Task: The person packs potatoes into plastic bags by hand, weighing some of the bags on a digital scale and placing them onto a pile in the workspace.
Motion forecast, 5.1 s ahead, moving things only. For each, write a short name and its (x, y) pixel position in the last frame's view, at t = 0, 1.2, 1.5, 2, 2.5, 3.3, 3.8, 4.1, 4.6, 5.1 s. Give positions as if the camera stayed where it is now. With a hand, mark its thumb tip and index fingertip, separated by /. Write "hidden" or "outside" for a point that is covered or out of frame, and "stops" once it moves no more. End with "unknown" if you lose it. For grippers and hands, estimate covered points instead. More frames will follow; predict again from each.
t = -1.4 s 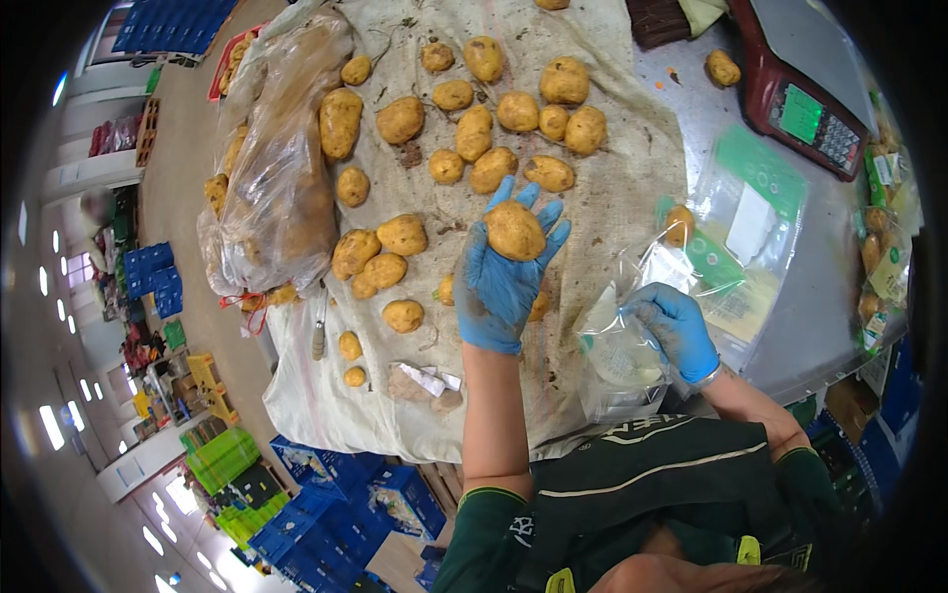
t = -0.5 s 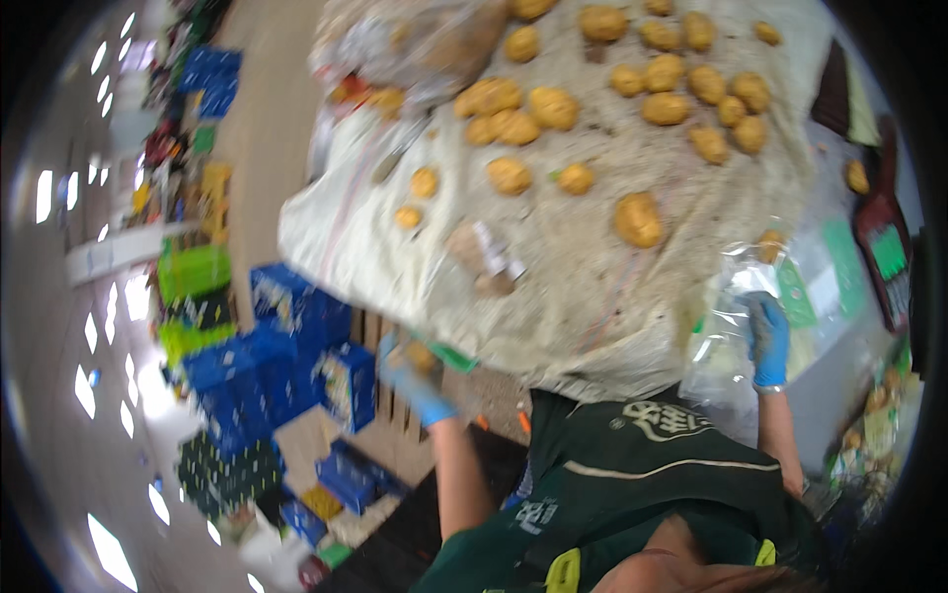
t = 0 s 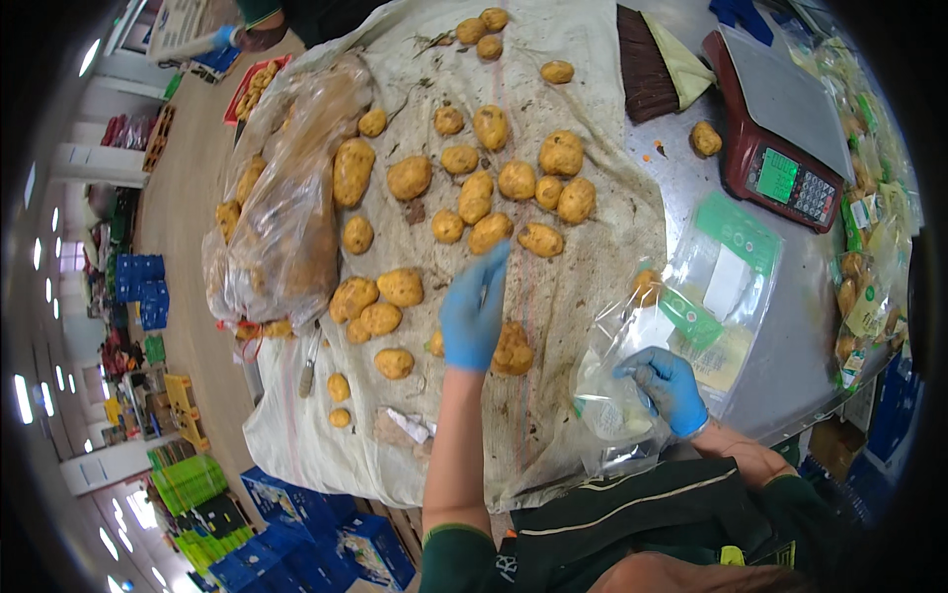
clear printed plastic bag: (637, 356) (622, 335) (622, 362) (632, 337) (657, 318) (649, 295) (652, 302) (655, 301) (672, 331) (710, 360)
yellow potato: (515, 179) (609, 368) (661, 306) (669, 299) (683, 280) (687, 288) (682, 300) (691, 289) (703, 300) hidden
yellow potato: (470, 31) (470, 31) (470, 31) (470, 31) (470, 31) (470, 31) (465, 49) (570, 101) (656, 327) (717, 365)
large brownish potato: (511, 348) (511, 348) (511, 348) (491, 394) (511, 350) stops
left hand: (503, 276)/(500, 250) (622, 378)/(592, 332) (469, 286)/(470, 263) (459, 342)/(534, 318) (636, 377)/(643, 324) (523, 34)/(511, 25) (483, 64)/(481, 42) (588, 125)/(568, 80) (673, 381)/(651, 260) (688, 396)/(677, 332)
right hand: (633, 372)/(623, 374) (623, 344)/(616, 346) (634, 396)/(625, 392) (601, 359)/(596, 358) (666, 381)/(652, 387) (644, 342)/(623, 315) (628, 332)/(614, 330) (629, 337)/(618, 310) (647, 380)/(647, 326) (729, 345)/(728, 285)

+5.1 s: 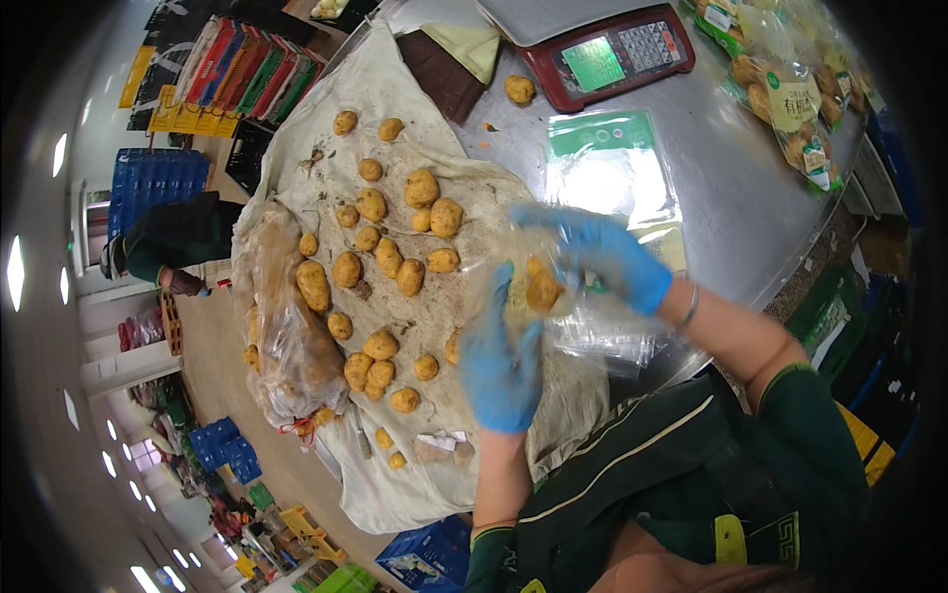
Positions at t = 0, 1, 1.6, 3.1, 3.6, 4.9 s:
clear printed plastic bag: (545, 282) (567, 219) (559, 200) outside outside (772, 127)
yellow potato: (444, 218) (448, 212) (544, 236) hidden hidden hidden
left hand: (540, 322)/(499, 280) (463, 218)/(438, 207) (563, 247)/(542, 224) (567, 319)/(569, 299) (552, 325)/(552, 305) (629, 313)/(627, 292)
right hand: (554, 260)/(523, 215) (600, 249)/(610, 200) (571, 226)/(558, 190) outside outside (640, 244)/(631, 245)

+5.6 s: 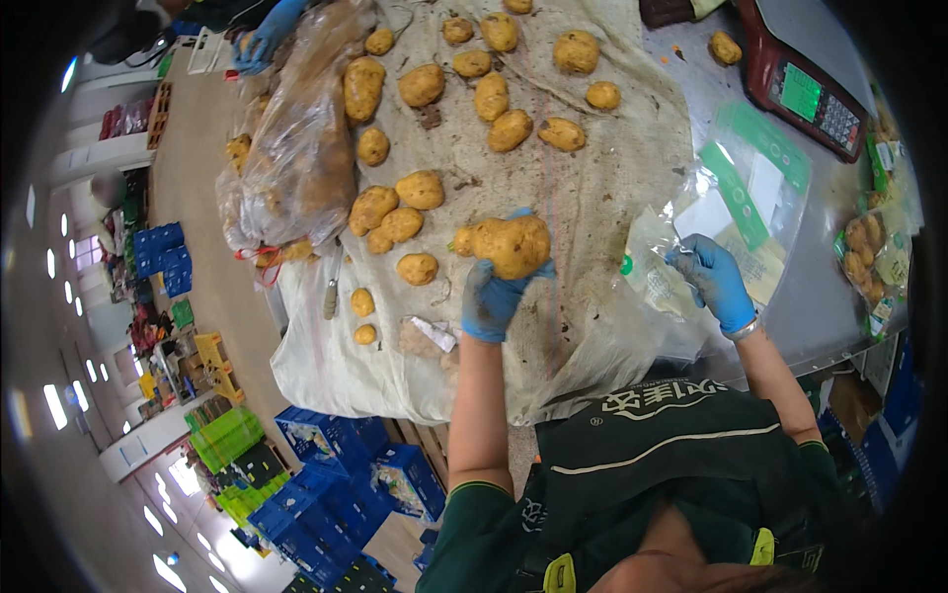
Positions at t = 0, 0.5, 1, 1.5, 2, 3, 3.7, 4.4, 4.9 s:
clear printed plastic bag: (874, 259) (874, 259) (874, 259) (841, 247) (866, 248) stops
clear printed plastic bag: (689, 237) (685, 250) (673, 234) (728, 232) (698, 239) (627, 266) (638, 245) (580, 259) (568, 251)
large brownish potato: (514, 245) (586, 282) (666, 336) (670, 360) (675, 391) (650, 251) (661, 248) (606, 218) (619, 215)
yellow potato: (421, 190) (421, 190) (421, 190) (421, 190) (421, 190) (420, 196) (537, 333) (569, 175) (583, 177)
left hand: (483, 261)/(508, 213) (536, 287)/(594, 245) (660, 306)/(657, 273) (725, 348)/(759, 341) (683, 401)/(697, 356) (423, 203)/(397, 166) (544, 370)/(573, 269) (379, 215)/(350, 193) (421, 241)/(411, 218)
right hand: (673, 257)/(676, 261) (663, 257)/(658, 260) (649, 241)/(628, 237) (865, 272)/(854, 243) (773, 238)/(757, 232) (580, 311)/(569, 314) (592, 265)/(576, 268) (552, 329)/(545, 315) (544, 338)/(538, 325)

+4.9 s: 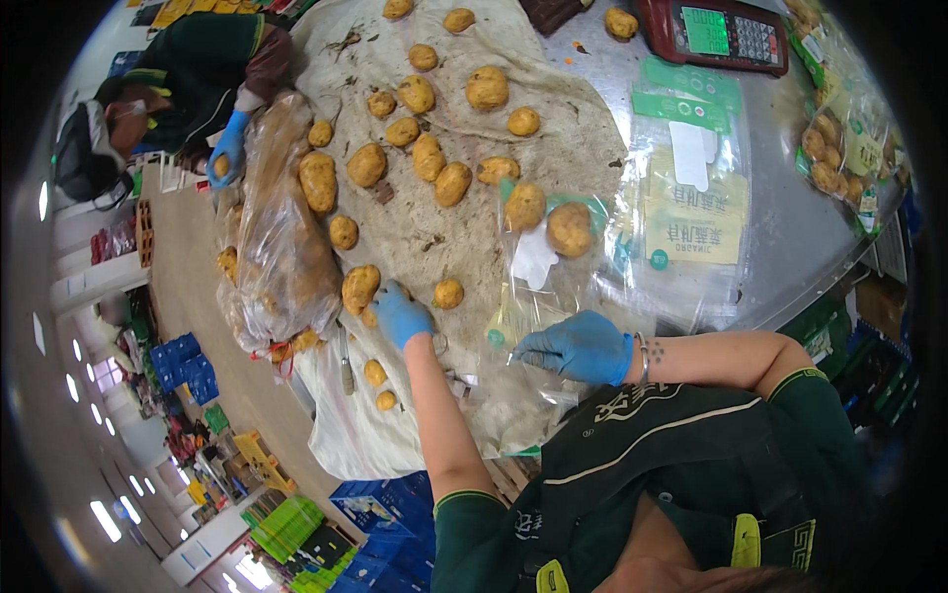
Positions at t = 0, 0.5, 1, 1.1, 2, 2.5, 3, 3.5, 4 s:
clear printed plastic bag: (541, 274) (548, 274) (546, 271) (542, 274) (794, 125) (831, 153) stops
clear printed plastic bag: hidden hidden hidden hidden (733, 226) (709, 209) (688, 193) (638, 181) (641, 157)
yellow potato: (360, 288) (361, 278) (398, 339) (424, 354) hidden hidden hidden hidden hidden
yellow potato: (385, 304) (424, 313) stops
yellow potato: hidden hidden hidden hidden hidden hidden (338, 144) (338, 144) (369, 139)
left hand: (411, 301)/(396, 283) (384, 282)/(359, 263) (357, 349)/(426, 282) (384, 353)/(455, 301) (583, 330)/(594, 301) (602, 325)/(604, 300) (656, 269)/(657, 248) (434, 192)/(430, 194) (368, 176)/(398, 148)
right hand: (531, 362)/(525, 351) (543, 345)/(540, 347) (527, 335)/(522, 342) (528, 327)/(522, 336) unknown

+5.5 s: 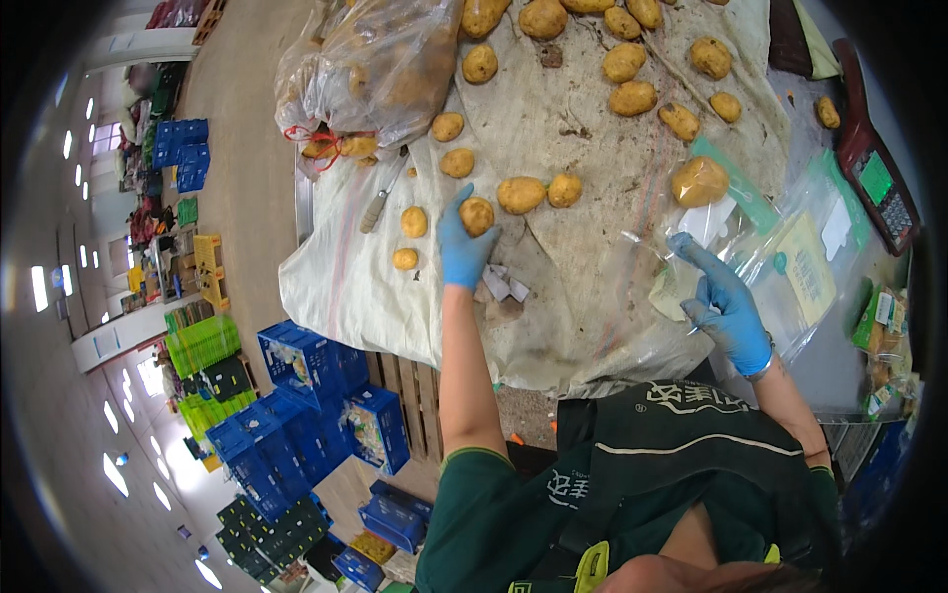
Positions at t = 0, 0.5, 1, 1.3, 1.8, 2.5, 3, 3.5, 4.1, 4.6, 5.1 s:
clear printed plastic bag: (689, 245) (708, 230) (741, 194) (705, 206) (703, 213) (775, 258) (910, 345) (890, 329) hidden hidden hidden
yellow potato: (476, 216) (652, 273) (735, 196) (737, 197) (739, 205) hidden hidden hidden hidden hidden hidden
yellow potato: (698, 181) (731, 177) (773, 131) (738, 129) (776, 139) hidden hidden hidden hidden hidden hidden
yellow potato: (542, 16) (542, 16) (542, 16) (545, 18) (607, 80) (786, 253) hidden hidden hidden hidden hidden
left hand: (502, 234)/(467, 190) (650, 279)/(649, 239) (726, 268)/(717, 233) (554, 31)/outside (559, 34)/(658, 67) (763, 289)/(770, 225) (741, 314)/(758, 291) (724, 336)/(734, 315) (708, 318)/(713, 295) (693, 312)/(693, 289) (703, 292)/(706, 275)
right hand: (690, 312)/(683, 246) (680, 295)/(677, 229) (754, 291)/(735, 215) (699, 273)/(690, 220) (696, 259)/(700, 199) (818, 258)/(823, 217) unknown

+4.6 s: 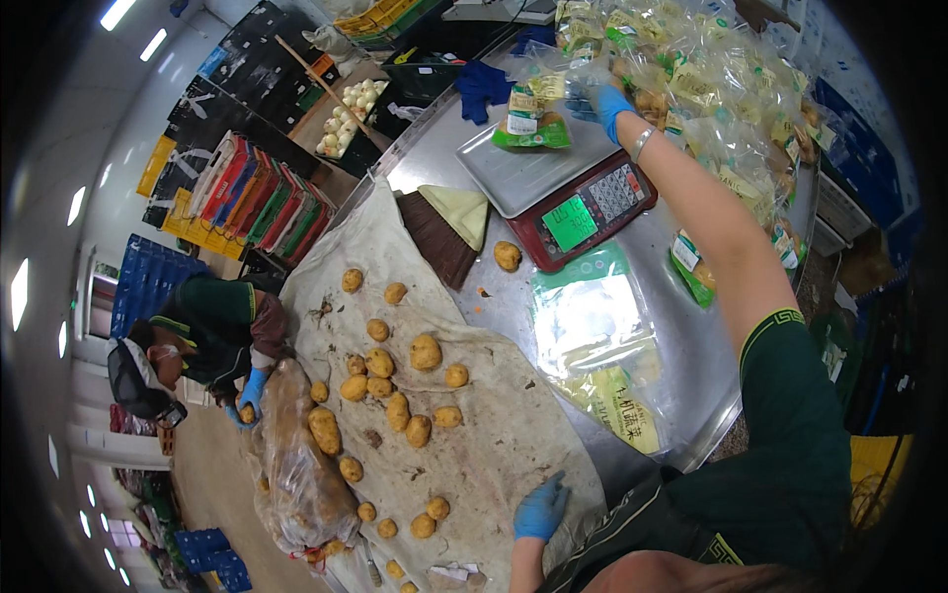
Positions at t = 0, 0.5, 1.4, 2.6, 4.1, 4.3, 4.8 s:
clear printed plastic bag: (541, 104) (554, 104) (593, 128) (761, 293) stops
clear printed plastic bag: (600, 363) (600, 363) (600, 363) (610, 366) (603, 371) (595, 366) (568, 387)
left hand: (567, 490)/(562, 474) (563, 473)/(560, 458) (552, 464)/(553, 467) (527, 496)/(523, 487) (570, 494)/(562, 473) (587, 450)/(577, 430) (434, 437)/(417, 415)
right hand: (569, 82)/(565, 88) (586, 69)/(587, 64) (606, 104)/(596, 82) (655, 342)/(654, 313) (614, 378)/(616, 372) (602, 398)/(596, 401) (565, 405)/(569, 401)

